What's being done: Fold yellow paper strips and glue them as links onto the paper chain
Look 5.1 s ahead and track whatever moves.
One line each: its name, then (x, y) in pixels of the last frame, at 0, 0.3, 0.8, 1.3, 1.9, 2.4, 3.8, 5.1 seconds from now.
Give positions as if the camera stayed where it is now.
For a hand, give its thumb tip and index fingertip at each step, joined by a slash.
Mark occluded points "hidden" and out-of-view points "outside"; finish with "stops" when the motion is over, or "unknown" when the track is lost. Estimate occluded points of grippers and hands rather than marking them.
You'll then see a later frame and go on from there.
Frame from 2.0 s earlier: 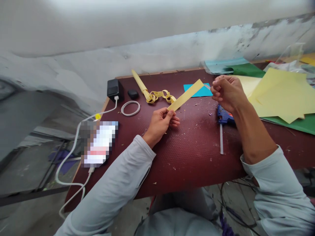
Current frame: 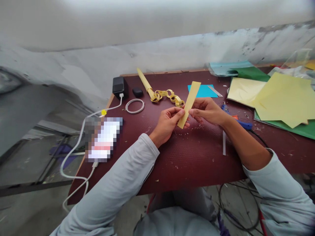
yellow paper strip: (190, 104) (189, 105) (190, 104) (191, 105) (192, 105) (195, 110) (190, 112) (191, 112)
left hand: (189, 109)/(186, 114) (191, 111)/(187, 115) (192, 110)/(191, 114) (195, 118)/(191, 114) (195, 117)/(191, 115) (197, 122)/(193, 119) (196, 113)/(191, 117) (195, 117)/(188, 119)
right hand: (189, 113)/(187, 113) (188, 113)/(189, 113) (186, 111)/(190, 111) (190, 106)/(192, 109) (190, 105)/(194, 109) (198, 94)/(204, 102) (189, 108)/(190, 110) (192, 105)/(197, 109)

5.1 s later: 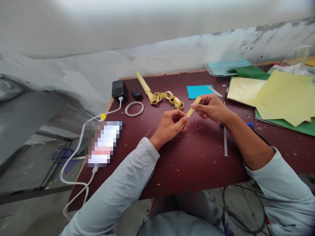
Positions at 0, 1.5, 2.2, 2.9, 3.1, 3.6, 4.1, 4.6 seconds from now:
left hand: (195, 118)/(188, 120) (192, 115)/(188, 112) (188, 115)/(189, 109) (190, 116)/(189, 109) stops
right hand: (191, 106)/(196, 110) (188, 107)/(193, 112) (188, 107)/(191, 113) (189, 106)/(193, 112) (186, 112)/(189, 116) (190, 102)/(196, 111) (188, 104)/(196, 112) (186, 109)/(193, 114)

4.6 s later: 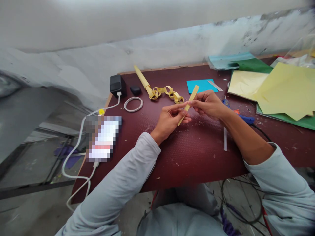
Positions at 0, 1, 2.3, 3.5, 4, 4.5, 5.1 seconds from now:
yellow paper strip: (188, 105) (194, 97) (195, 92) (196, 100) (191, 93) (196, 87) (198, 100)
left hand: (192, 110)/(190, 102) (192, 111)/(190, 103) (191, 110)/(187, 102) (193, 117)/(192, 107) (191, 111)/(187, 103) (190, 110)/(187, 102) (192, 117)/(192, 108)
right hand: (186, 103)/(193, 109) (189, 102)/(195, 107) (185, 109)/(185, 112) (203, 82)/(208, 90) (185, 103)/(193, 106) (184, 107)/(189, 109) (204, 84)/(210, 88)

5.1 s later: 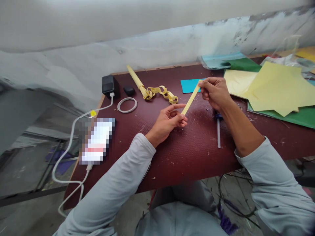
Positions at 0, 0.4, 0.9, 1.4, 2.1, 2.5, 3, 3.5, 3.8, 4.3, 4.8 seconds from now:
yellow paper strip: (191, 98) (186, 93) (187, 91) (193, 105) (187, 97) (194, 93) (187, 93) (187, 92) (192, 104) (196, 87) (195, 92)
left hand: (186, 116)/(186, 106) (184, 112)/(181, 109) (185, 110)/(182, 112) (186, 119)/(183, 121) (185, 111)/(181, 114) (179, 111)/(179, 112) (184, 108)/(178, 114) (186, 109)/(180, 114) (186, 115)/(181, 120) (183, 107)/(180, 110) (173, 102)/(174, 102)
right hand: (196, 83)/(203, 87) (197, 81)/(201, 88) (182, 97)/(190, 101) (206, 72)/(210, 80) (184, 92)/(191, 101) (199, 77)/(205, 89) (184, 91)/(191, 100) (183, 92)/(191, 98) (204, 74)/(208, 81) (191, 82)/(192, 92) (191, 84)/(193, 97)

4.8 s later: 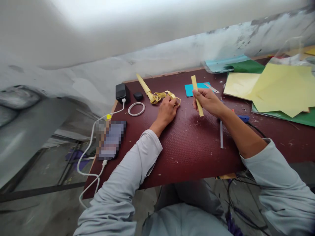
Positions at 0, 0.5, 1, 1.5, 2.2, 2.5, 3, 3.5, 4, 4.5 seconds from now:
yellow paper strip: (197, 96) (190, 102) (184, 102) (179, 100) (180, 105) (178, 107) (180, 106) (181, 114) (181, 114) (182, 111)
yellow paper chain: (160, 96) (156, 96) (159, 98) (152, 97) (155, 97) (156, 97) stops
blue hot glue gun: (238, 117) (238, 117) (238, 117) (238, 117) (238, 117) (238, 117) (238, 117) (226, 113) (227, 116) (243, 97)
left hand: (177, 106)/(178, 105) (176, 95)/(173, 98) (184, 100)/(179, 103) (182, 96)/(183, 101) (178, 99)/(180, 99) (177, 100)/(179, 103) (178, 100)/(180, 104) (180, 103)/(178, 110) (179, 103)/(179, 108) (180, 104)/(179, 104)
right hand: (192, 89)/(195, 100) (186, 102)/(190, 110) (184, 105)/(188, 112) (185, 104)/(188, 109) (184, 105)/(184, 106) (184, 103)/(182, 106) (185, 105)/(185, 106) (233, 118)/(229, 109) (234, 123)/(233, 115) (236, 109)/(237, 103)

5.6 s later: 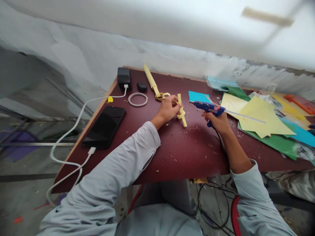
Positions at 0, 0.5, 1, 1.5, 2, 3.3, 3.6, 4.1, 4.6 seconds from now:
yellow paper strip: (182, 111) (182, 112) (184, 116) (183, 117) (183, 118) (184, 121) (181, 120) stops
blue hot glue gun: (209, 108) (209, 109) (213, 109) (211, 110) (210, 110) (206, 108) (209, 106) (216, 106) (211, 109)
left hand: (183, 105)/(180, 104) (183, 106)/(182, 107) (186, 110)/(185, 111) (187, 111)/(186, 112) (186, 111)/(186, 112) (192, 110)/(188, 117) (191, 110)/(188, 115) (190, 108)/(187, 113) (192, 110)/(189, 115)
right hand: (204, 114)/(205, 113) (204, 115)/(207, 114) (205, 114)/(210, 114) (204, 114)/(208, 114) (203, 115)/(208, 114) (196, 113)/(201, 110) (199, 111)/(204, 110) (205, 111)/(211, 110) (201, 113)/(207, 112)

